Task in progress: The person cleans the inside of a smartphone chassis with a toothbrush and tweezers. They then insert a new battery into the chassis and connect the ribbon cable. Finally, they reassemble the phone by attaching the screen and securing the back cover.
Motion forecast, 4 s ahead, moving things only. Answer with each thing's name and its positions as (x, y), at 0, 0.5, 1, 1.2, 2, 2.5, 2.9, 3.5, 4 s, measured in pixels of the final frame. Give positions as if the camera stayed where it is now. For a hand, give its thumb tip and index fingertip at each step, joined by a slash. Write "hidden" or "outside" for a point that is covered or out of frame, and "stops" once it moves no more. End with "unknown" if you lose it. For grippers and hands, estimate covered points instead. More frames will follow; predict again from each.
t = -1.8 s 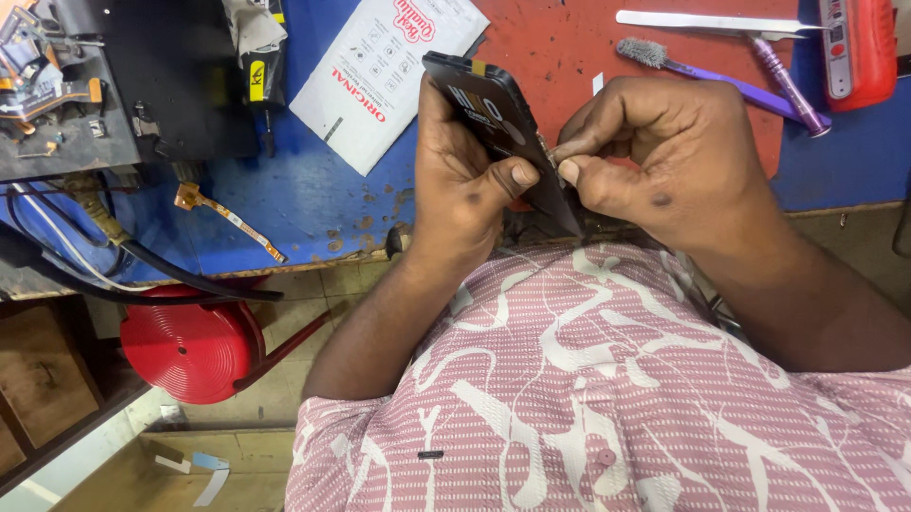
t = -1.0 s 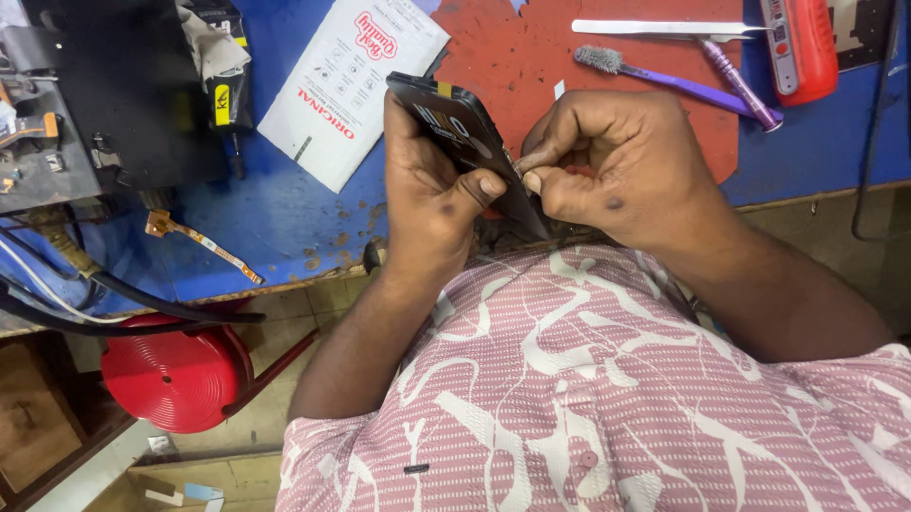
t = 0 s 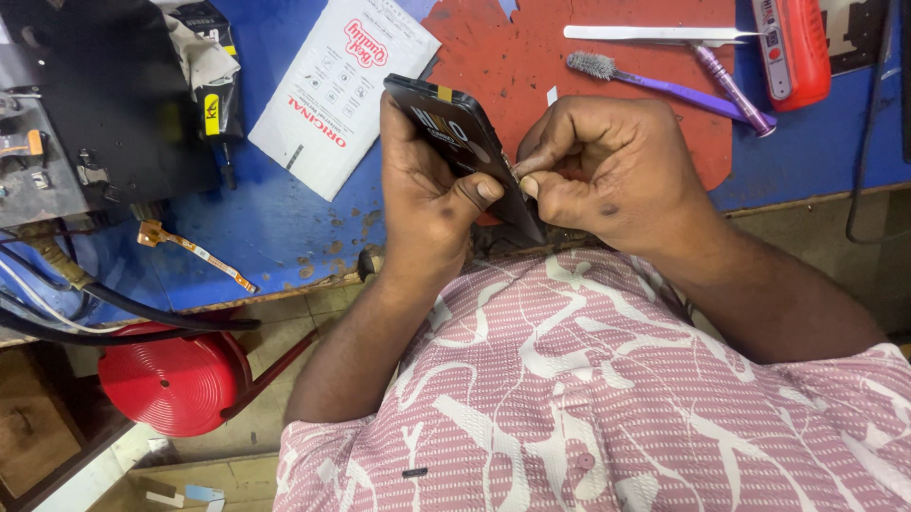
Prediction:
left hand: (503, 183)/(446, 108) (508, 181)/(447, 103) (504, 181)/(445, 102) (503, 180)/(445, 104) (509, 176)/(444, 104) (509, 175)/(446, 104) (511, 173)/(446, 104) (512, 167)/(449, 103) (504, 163)/(436, 97)
right hand: (533, 183)/(540, 177) (533, 182)/(544, 178) (533, 182)/(543, 178) (531, 182)/(544, 177) (531, 183)/(540, 177) (529, 182)/(541, 177) (529, 180)/(541, 174) (533, 178)/(545, 173) (531, 173)/(535, 159)

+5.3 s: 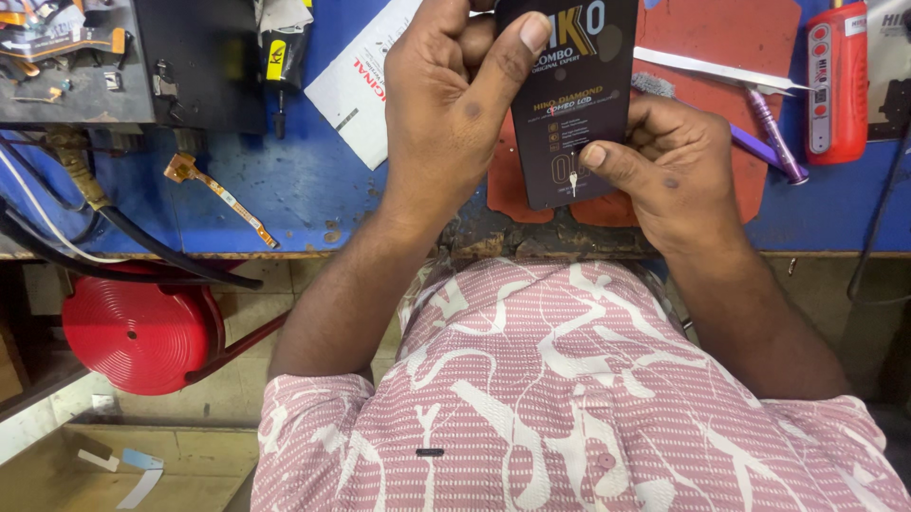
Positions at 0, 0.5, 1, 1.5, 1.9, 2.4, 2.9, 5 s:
black smartphone: (572, 92) (607, 74) (558, 58) (556, 72) (525, 46) (541, 52) (534, 52) (519, 329)
black charging cable: (885, 199) (885, 199) (885, 199) outside (870, 193) (856, 194) (860, 201) (660, 187)
left hand: (533, 28)/outside (581, 152)/(557, 74) (579, 168)/(567, 117) (570, 148)/(556, 105) (544, 91)/(536, 63) (545, 90)/(546, 76) (550, 96)/(540, 71) (536, 339)/(560, 302)
right hand: (589, 150)/(588, 124) (623, 118)/(628, 93) (607, 139)/(617, 109) (750, 117)/(813, 64) (805, 146)/(845, 117) (628, 156)/(664, 136) (635, 154)/(665, 130) unknown

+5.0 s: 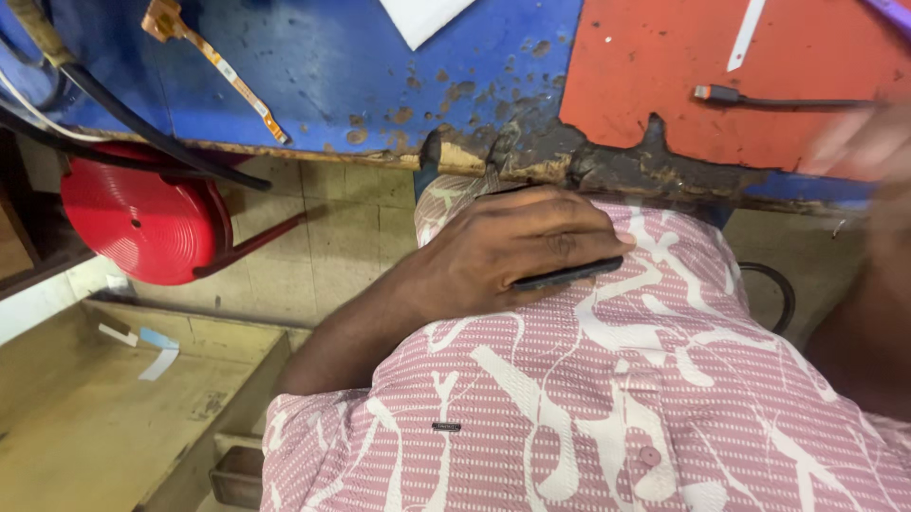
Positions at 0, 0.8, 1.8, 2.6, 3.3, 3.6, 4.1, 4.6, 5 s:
black smartphone: (567, 273) (569, 258) (571, 276) (570, 268) (572, 259) (582, 261) (577, 272) stops
silver tweezers: hidden (759, 362) (788, 346) (784, 316) (786, 315) (783, 360) (796, 353) stops
left hand: (582, 287)/(625, 248) (580, 268)/(617, 219) (591, 294)/(630, 246) (591, 288)/(631, 243) (588, 277)/(633, 233) (594, 279)/(641, 231) (602, 296)/(644, 246) stops

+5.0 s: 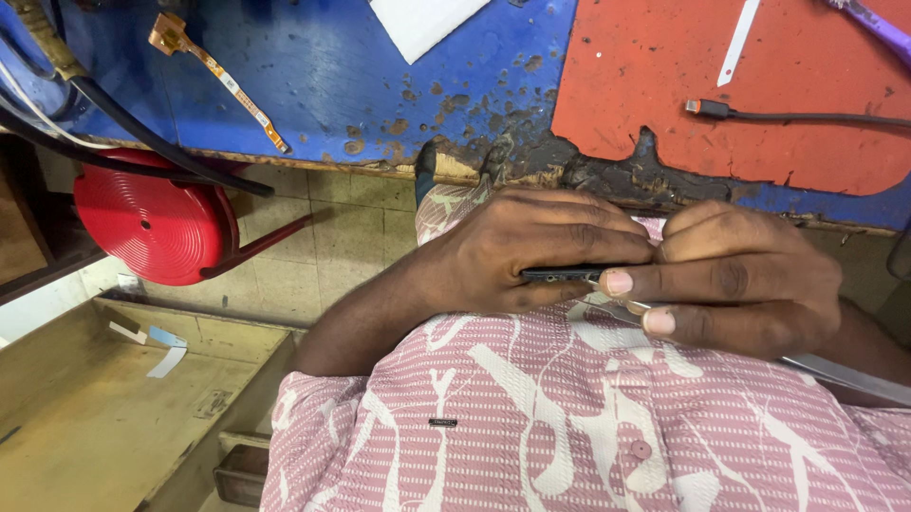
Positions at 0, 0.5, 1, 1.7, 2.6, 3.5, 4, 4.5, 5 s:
black smartphone: (572, 273) (576, 269) (573, 272) (580, 254) (575, 102) (541, 226) (555, 268) (552, 275) (557, 276)
silver tweezers: (790, 361) (788, 361) (784, 325) (831, 262) (589, 295) outside (824, 276) (767, 328) (750, 393)
left hand: (600, 297)/(643, 253) (602, 294)/(645, 242) (598, 296)/(635, 247) (611, 264)/(643, 218) (548, 52)/outside (592, 224)/(623, 180) (576, 276)/(609, 234) stops
right hand: (651, 332)/(653, 307) (668, 333)/(651, 299) (688, 331)/(660, 298) (729, 272)/(749, 237) (561, 229)/(636, 206) outside/(865, 169) (749, 289)/(736, 270) (665, 336)/(677, 301) (635, 338)/(632, 308)

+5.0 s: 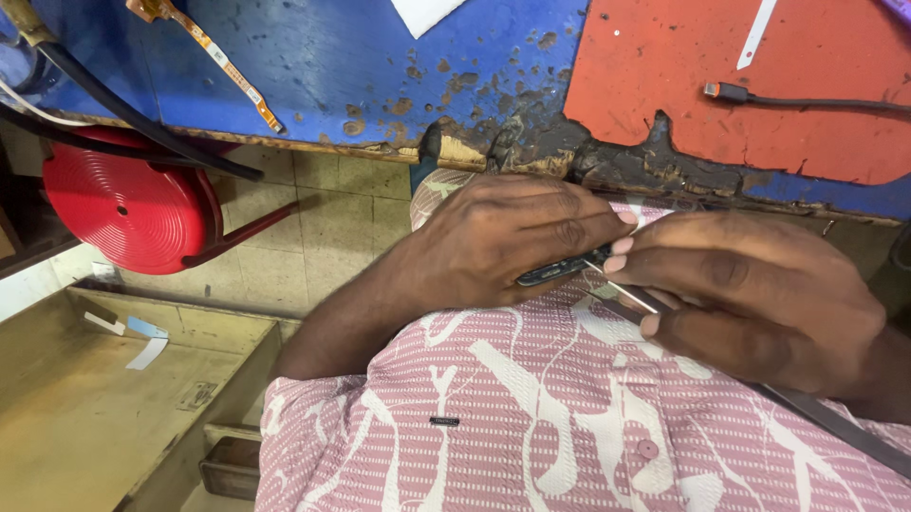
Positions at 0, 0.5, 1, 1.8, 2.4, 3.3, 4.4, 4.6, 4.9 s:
black smartphone: (565, 267) (566, 285) (563, 292) (564, 285) (562, 286) (563, 285) (567, 269) (567, 266) (577, 273)
silver tweezers: (769, 390) (803, 364) (801, 355) (806, 352) (792, 371) (809, 374) (760, 384) (744, 383) (689, 388)
left hand: (584, 268)/(623, 226) (599, 302)/(630, 257) (599, 306)/(626, 263) (600, 304)/(624, 261) (603, 304)/(630, 264) (603, 305)/(633, 263) (593, 277)/(618, 230) (584, 277)/(618, 226) (581, 247)/(614, 216)
right hand: (647, 332)/(649, 302) (657, 336)/(643, 302) (651, 339)/(635, 314) (682, 342)/(658, 310) (631, 331)/(635, 312) (672, 341)/(651, 324) (633, 319)/(632, 298) (630, 313)/(640, 297) (644, 321)/(634, 301)

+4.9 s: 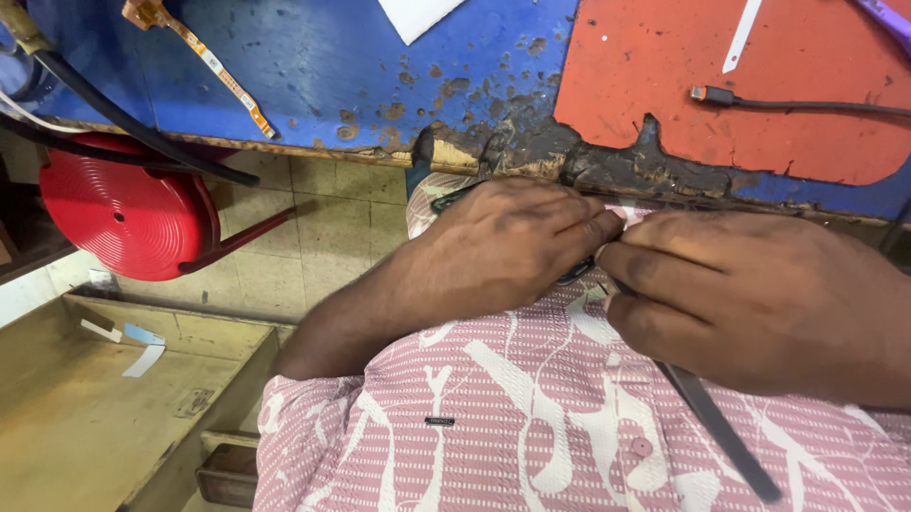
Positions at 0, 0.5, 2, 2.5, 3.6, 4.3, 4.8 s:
black smartphone: (575, 272) (577, 279) (557, 266) (549, 268) (555, 266) (551, 289) (553, 290)
silver tweezers: (686, 384) (842, 267) (834, 196) (759, 276) (721, 380) (762, 357) (765, 327)
left hand: (580, 247)/(612, 216) (596, 291)/(640, 234) (595, 267)/(628, 218) (575, 271)/(597, 231) (583, 269)/(605, 221) (594, 303)/(619, 256) (589, 306)/(621, 257)
right hand: (641, 319)/(632, 299) (793, 276)/(825, 255) (904, 179)/(827, 179) (679, 302)/(679, 278) (611, 324)/(605, 298) (634, 328)/(626, 301) (666, 337)/(644, 304)

